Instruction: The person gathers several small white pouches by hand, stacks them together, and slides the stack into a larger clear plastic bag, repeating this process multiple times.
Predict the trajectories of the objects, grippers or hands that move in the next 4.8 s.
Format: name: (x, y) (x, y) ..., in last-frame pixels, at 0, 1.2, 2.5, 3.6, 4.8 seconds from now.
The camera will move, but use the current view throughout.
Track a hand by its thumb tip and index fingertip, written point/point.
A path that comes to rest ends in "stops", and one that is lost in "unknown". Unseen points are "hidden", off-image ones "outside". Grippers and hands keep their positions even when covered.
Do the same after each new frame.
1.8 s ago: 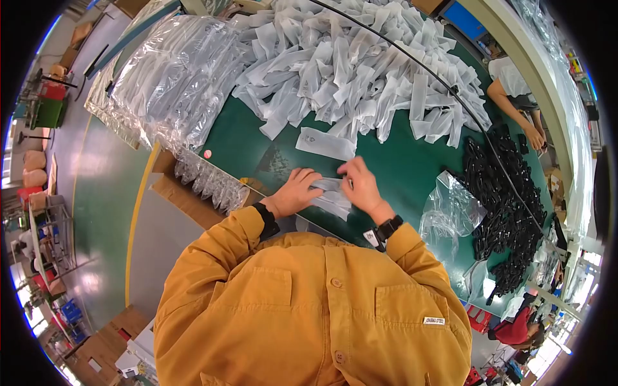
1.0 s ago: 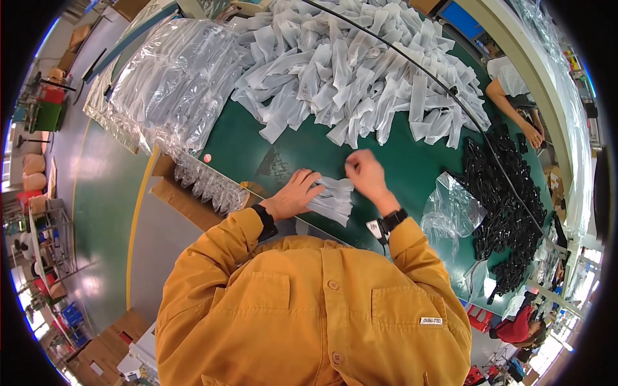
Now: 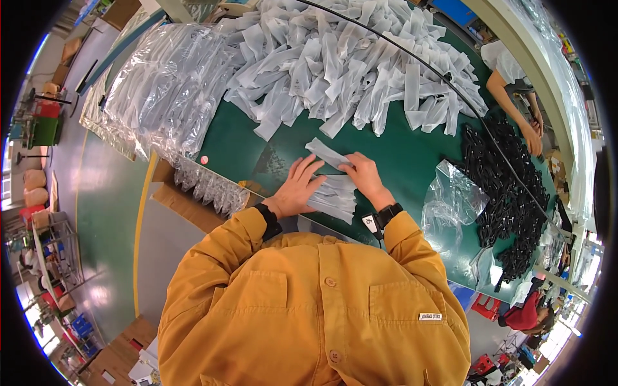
clear plastic bag: (451, 203) (451, 203) (440, 223) stops
stack of white pouches: (331, 196) (425, 222) (451, 219) stops
left hand: (315, 208)/(326, 176) (415, 197)/(421, 178) (421, 157)/(430, 141) (347, 177)/(363, 166) (316, 208)/(317, 197)
right hand: (342, 168)/(344, 160) (406, 234)/(438, 224) (427, 235)/(440, 235) (387, 139)/(392, 134) (339, 157)/(334, 148)

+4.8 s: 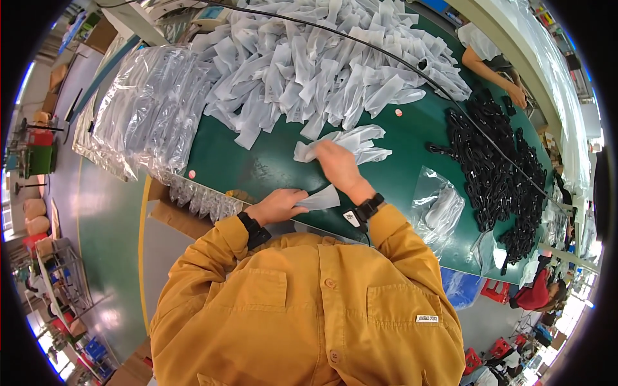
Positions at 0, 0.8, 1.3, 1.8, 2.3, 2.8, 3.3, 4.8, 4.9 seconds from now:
stack of white pouches: (317, 201) (321, 198) (319, 200) (320, 198) (320, 195) (325, 198) hidden (333, 204) (333, 203)
small white pouch: hidden (317, 143) (307, 144) (324, 165) (318, 174) hidden hidden hidden hidden
small white pouch: hidden (365, 154) (365, 154) (365, 154) (365, 154) (367, 154) (350, 162) hidden hidden
left hand: (304, 211)/(304, 201) (308, 203)/(311, 195) (305, 207)/(308, 201) (306, 208)/(314, 189) (306, 203)/(313, 187) (308, 210)/(321, 186) unknown
right hand: (320, 159)/(314, 150) (335, 196)/(332, 188) (306, 150)/(305, 145) (349, 169)/(353, 169) (338, 185)/(337, 179) (356, 169)/(353, 159) (359, 174)/(367, 159) (344, 143)/(346, 135) (361, 147)/(364, 142)

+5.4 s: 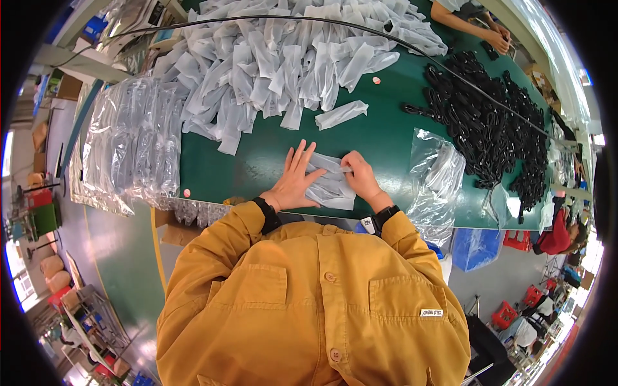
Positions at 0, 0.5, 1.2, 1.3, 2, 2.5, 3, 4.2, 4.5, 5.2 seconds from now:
clear plastic bag: (435, 181) (435, 181) (435, 181) (435, 181) (446, 178) (447, 173) (435, 175) (430, 166) stops
stack of white pouches: (328, 183) (326, 176) (330, 169) (357, 200) (429, 206) (425, 194) (419, 154) hidden hidden hidden
small white pouch: (341, 115) (341, 115) (341, 115) (341, 115) (341, 115) (341, 115) (341, 115) (300, 140) (317, 159) (321, 171)
left hand: (316, 201)/(323, 169) (318, 194)/(329, 162) (326, 172)/(337, 148) (350, 176)/(354, 153) (423, 198)/(420, 196) (418, 204)/(417, 202) (416, 217)/(414, 214) (312, 141)/(306, 137) (315, 166)/(312, 152) (310, 178)/(312, 164)
right hand: (349, 170)/(344, 165) (323, 197)/(330, 154) (329, 189)/(342, 157) (354, 220)/(370, 188) (426, 207)/(435, 201) (436, 192)/(427, 180) (405, 161)/(433, 156) (329, 94)/(332, 77) (309, 95)/(313, 78) (340, 170)/(338, 163)

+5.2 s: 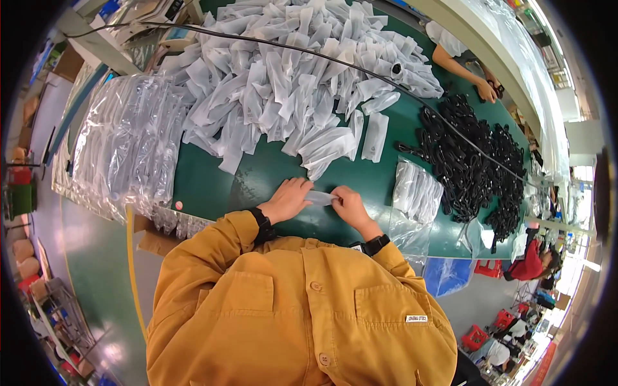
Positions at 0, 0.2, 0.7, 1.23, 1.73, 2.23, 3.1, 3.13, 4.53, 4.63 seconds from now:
stack of white pouches: (319, 198) (327, 208) (334, 225) (337, 215) (335, 215) (333, 211) (334, 207) (334, 206) (330, 194) (328, 192)
small white pouch: (319, 198) (328, 209) (336, 227) hidden hidden hidden hidden hidden hidden hidden
small white pouch: hidden hidden (329, 189) (341, 209) hidden hidden hidden hidden hidden hidden
small white pouch: hidden hidden (328, 159) (325, 162) (319, 182) (334, 201) hidden hidden hidden hidden
small white pouch: hidden hidden (354, 178) (354, 178) (354, 178) (354, 178) (354, 205) (354, 204) hidden hidden
left hand: (307, 203)/(310, 190) (313, 213)/(316, 203) (321, 227)/(326, 218) (321, 225)/(328, 210) (320, 224)/(326, 207) (316, 224)/(326, 206) (316, 224)/(327, 200) (316, 225)/(327, 199) (319, 206)/(332, 180) (321, 205)/(333, 179)
right hand: (336, 198)/(335, 191) (354, 167)/(349, 161) (348, 200)/(350, 195) (343, 155)/(336, 148) (340, 180)/(340, 174) (354, 183)/(348, 179) (357, 150)/(365, 148) (357, 150)/(365, 148) (332, 206)/(336, 175) (332, 204)/(336, 173)

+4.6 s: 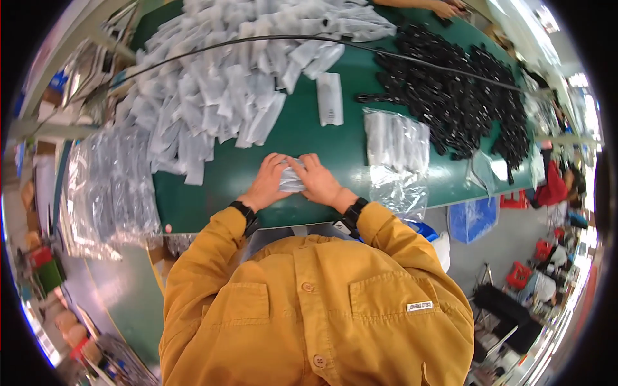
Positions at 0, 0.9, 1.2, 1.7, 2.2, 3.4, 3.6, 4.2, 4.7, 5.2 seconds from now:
clear plastic bag: (397, 161) (406, 157) (411, 155) (400, 148) (401, 160) stops
stack of white pouches: (292, 177) (395, 223) (401, 179) (415, 137) hidden hidden hidden hidden hidden hidden
stack of white pouches: hidden hidden hidden hidden hidden hidden hidden (294, 191) (301, 198) (304, 204)
small white pouch: (329, 98) (329, 98) (329, 98) (329, 98) (331, 122) (307, 202) (295, 197) hidden hidden hidden
small white pouch: hidden hidden hidden hidden hidden (291, 149) (282, 148) (293, 182) hidden hidden
small white pouch: hidden hidden hidden hidden hidden (320, 124) (320, 124) (320, 124) (320, 124) (301, 163)
left hand: (291, 191)/(290, 163) (391, 194)/(392, 192) (401, 192)/(403, 191) (396, 180)/(393, 172) (317, 134)/(321, 116) (299, 209)/(298, 194) (284, 212)/(281, 198) (280, 204)/(276, 197) (283, 208)/(286, 190) (288, 206)/(294, 192)
right hand: (302, 187)/(290, 156) (387, 241)/(404, 224) (384, 188)/(405, 180) (400, 150)/(422, 136) (440, 161)/(442, 154) (284, 161)/(278, 147) (281, 148)/(282, 142) (309, 175)/(310, 176) (305, 173)/(312, 160) (317, 176)/(313, 171)

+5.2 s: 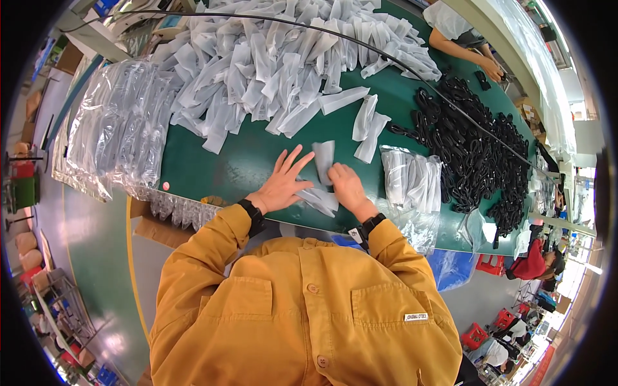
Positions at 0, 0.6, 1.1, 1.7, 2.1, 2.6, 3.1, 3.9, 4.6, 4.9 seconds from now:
stack of white pouches: (317, 200) (325, 195) (323, 199) (321, 193) (319, 193) (323, 197) (319, 190) (324, 192) (320, 183) (355, 204)
small white pouch: (324, 161) (331, 183) (331, 188) hidden hidden hidden hidden hidden hidden hidden
small white pouch: (364, 117) (364, 117) (364, 117) (364, 117) (364, 117) (346, 128) (327, 170) hidden hidden hidden
small white pouch: hidden hidden hidden (389, 152) (389, 152) (389, 152) (389, 152) (344, 165) hidden hidden
left hand: (299, 197)/(311, 186) (307, 206)/(314, 192) (302, 209)/(321, 186) (301, 204)/(320, 183) (302, 204)/(317, 178) (302, 207)/(316, 183) (301, 199)/(317, 179) (305, 201)/(322, 177) (317, 175)/(322, 163) (358, 176)/(364, 166)
right hand: (334, 179)/(333, 173) (359, 124)/(365, 119) (358, 145)/(363, 140) (348, 185)/(353, 178) (330, 189)/(331, 179) (344, 141)/(353, 131) (327, 180)/(326, 166) (332, 177)/(337, 165) (315, 199)/(327, 167) (355, 226)/(368, 200)

